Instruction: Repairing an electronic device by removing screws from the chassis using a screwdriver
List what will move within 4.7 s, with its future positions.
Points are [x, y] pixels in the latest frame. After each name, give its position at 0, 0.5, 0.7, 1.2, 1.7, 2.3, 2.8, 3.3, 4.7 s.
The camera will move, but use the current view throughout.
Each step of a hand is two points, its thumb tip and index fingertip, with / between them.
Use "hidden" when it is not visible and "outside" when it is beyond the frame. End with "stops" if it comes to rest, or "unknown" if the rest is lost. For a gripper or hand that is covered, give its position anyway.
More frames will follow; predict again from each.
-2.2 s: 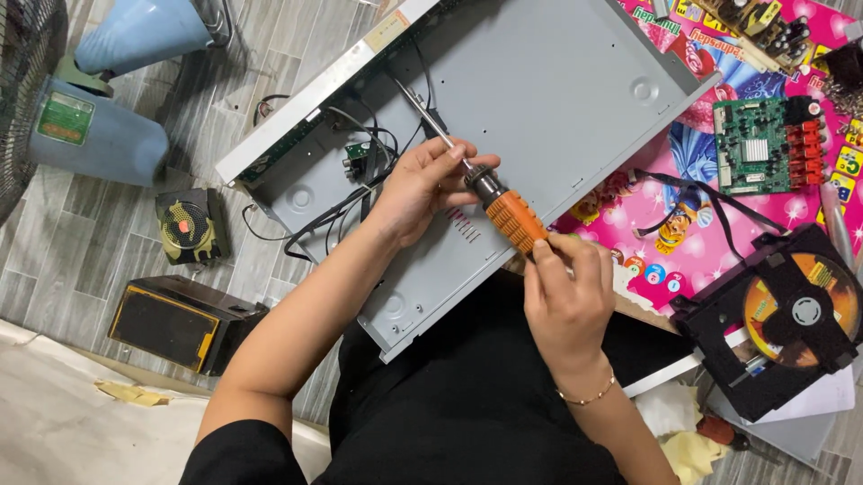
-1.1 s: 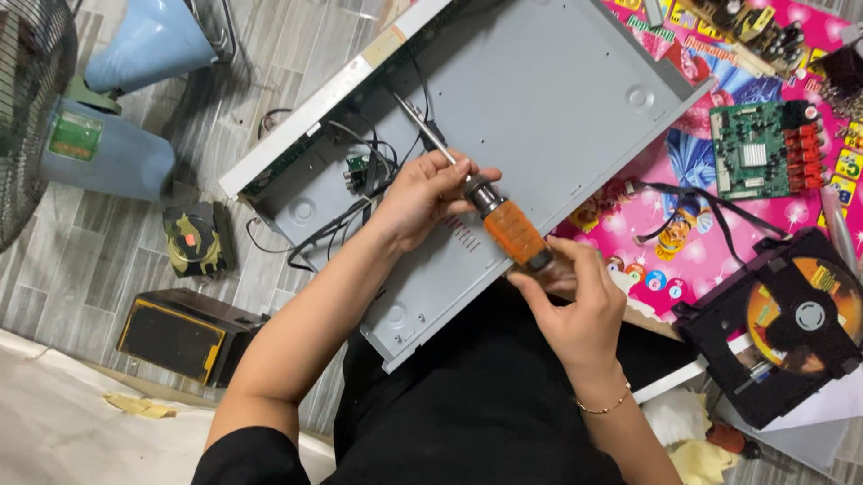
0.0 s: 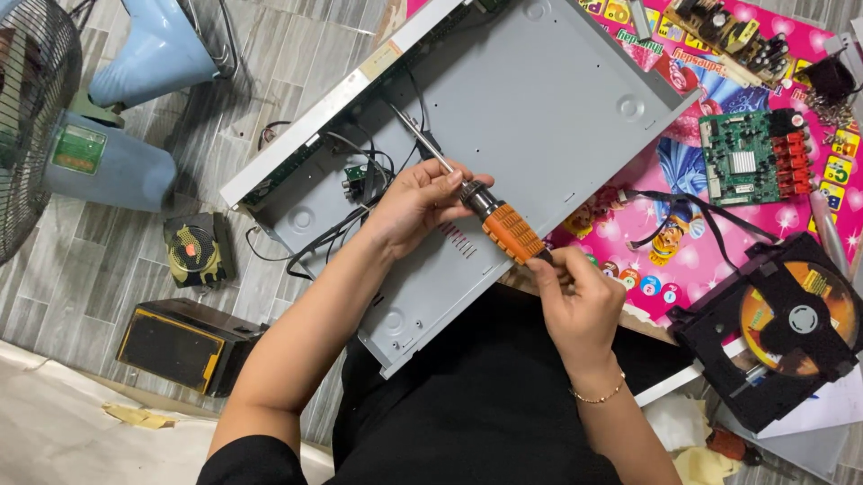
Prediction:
right hand: [529, 258]/[542, 264] [519, 262]/[531, 252] [514, 269]/[528, 252] [506, 261]/[530, 254] [504, 268]/[528, 264] [516, 260]/[539, 237] [515, 255]/[538, 246] [520, 268]/[540, 262] [521, 264]/[543, 264]

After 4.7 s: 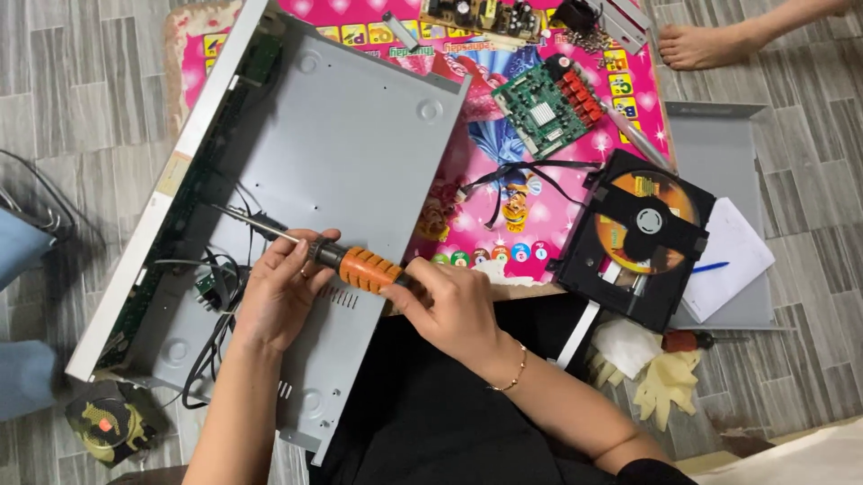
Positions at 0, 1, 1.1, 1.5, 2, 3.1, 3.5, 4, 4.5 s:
orange-handled screwdriver: [328, 252] [313, 261] [313, 263] [318, 256] [316, 271] [310, 264] [316, 262] [325, 252] [318, 253]
right hand: [385, 294]/[409, 282] [380, 307]/[387, 279] [381, 317]/[391, 282] [378, 304]/[394, 283] [376, 314]/[400, 307] [375, 321]/[396, 298] [383, 307]/[384, 283] [391, 293]/[412, 300] [393, 305]/[396, 271]

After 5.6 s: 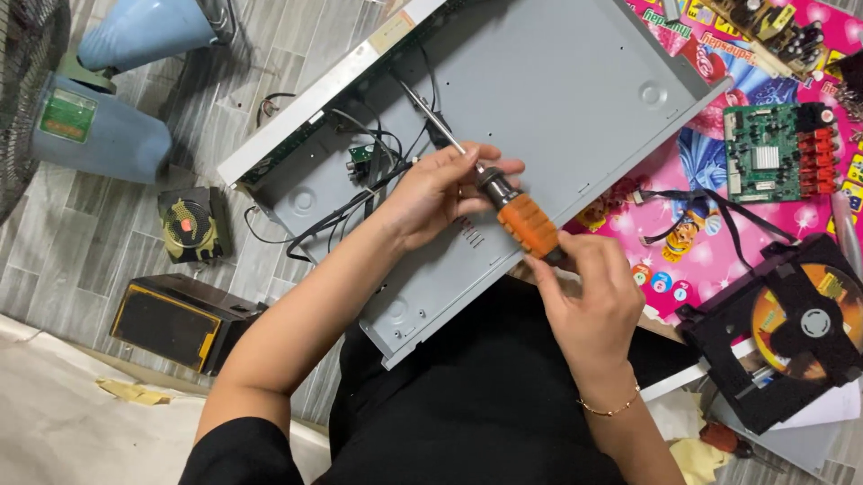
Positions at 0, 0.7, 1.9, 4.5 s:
orange-handled screwdriver: [492, 186] [488, 185] [511, 202] [617, 302]
left hand: [472, 150]/[490, 154] [473, 153]/[494, 144] [523, 195]/[536, 184] outside
right hand: [531, 256]/[556, 242] [522, 253]/[551, 230] [517, 265]/[561, 227] [645, 373]/[680, 331]

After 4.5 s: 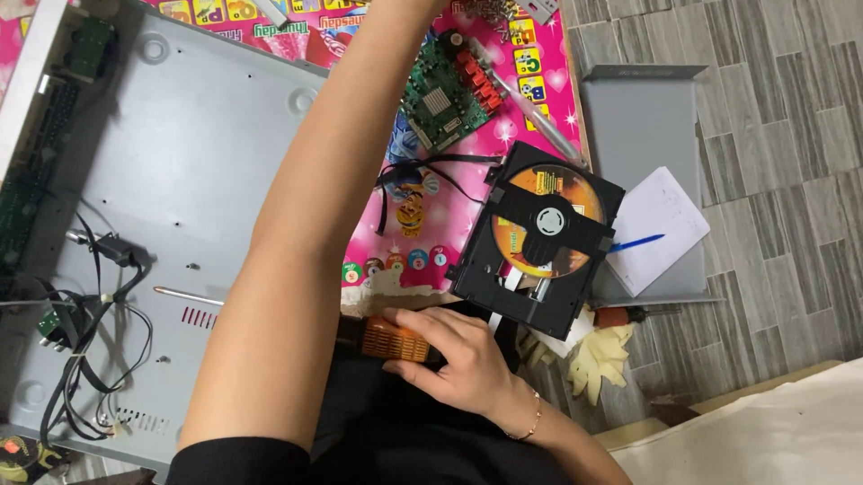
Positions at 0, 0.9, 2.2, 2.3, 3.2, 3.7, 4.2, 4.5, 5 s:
orange-handled screwdriver: [321, 327] [327, 320] [168, 368] [164, 386] [129, 392] [126, 390] [122, 392] [113, 396] [151, 371]
black cable bundle with small green circuit board: [89, 330] [89, 330] [89, 330] [89, 330] [85, 362] [120, 351] [127, 357] stops
right hand: [391, 367]/[394, 313] [386, 357]/[387, 305] [230, 426]/[225, 357] [226, 437]/[213, 375] [208, 422]/[186, 384] [207, 426]/[182, 390] [204, 429]/[180, 388] [195, 430]/[171, 389] [196, 432]/[171, 390]

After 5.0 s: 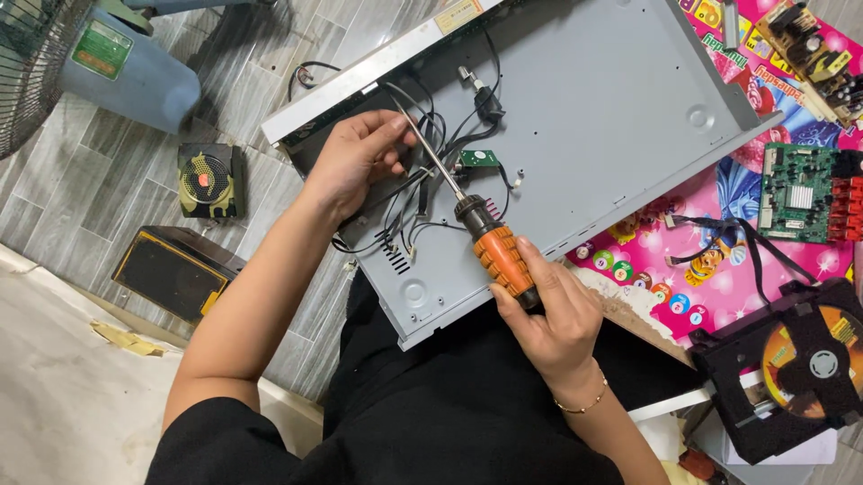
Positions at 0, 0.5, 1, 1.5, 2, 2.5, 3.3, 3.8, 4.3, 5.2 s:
orange-handled screwdriver: [471, 209] [471, 207] [492, 211] [502, 219] [504, 221] [503, 222] [497, 224] [500, 224] [497, 225] [504, 223]
grey metal DVD player chassis: [510, 132] [510, 132] [537, 146] [547, 149] stops
left hand: [402, 118]/[410, 121] [401, 110]/[404, 115] [421, 129]/[424, 133] [425, 138]/[432, 141] [424, 139]/[432, 142] [423, 140]/[433, 142] [431, 140]/[439, 147] [438, 143]/[444, 154] [438, 140]/[447, 152] [439, 142]/[450, 151]
right hand: [492, 281]/[517, 240] [497, 273]/[516, 236] [525, 278]/[540, 240] [538, 283]/[550, 248] [538, 283]/[552, 246] [539, 284]/[552, 247] [525, 290]/[556, 260] [568, 297]/[557, 302] [546, 308]/[564, 291] [554, 304]/[576, 274]

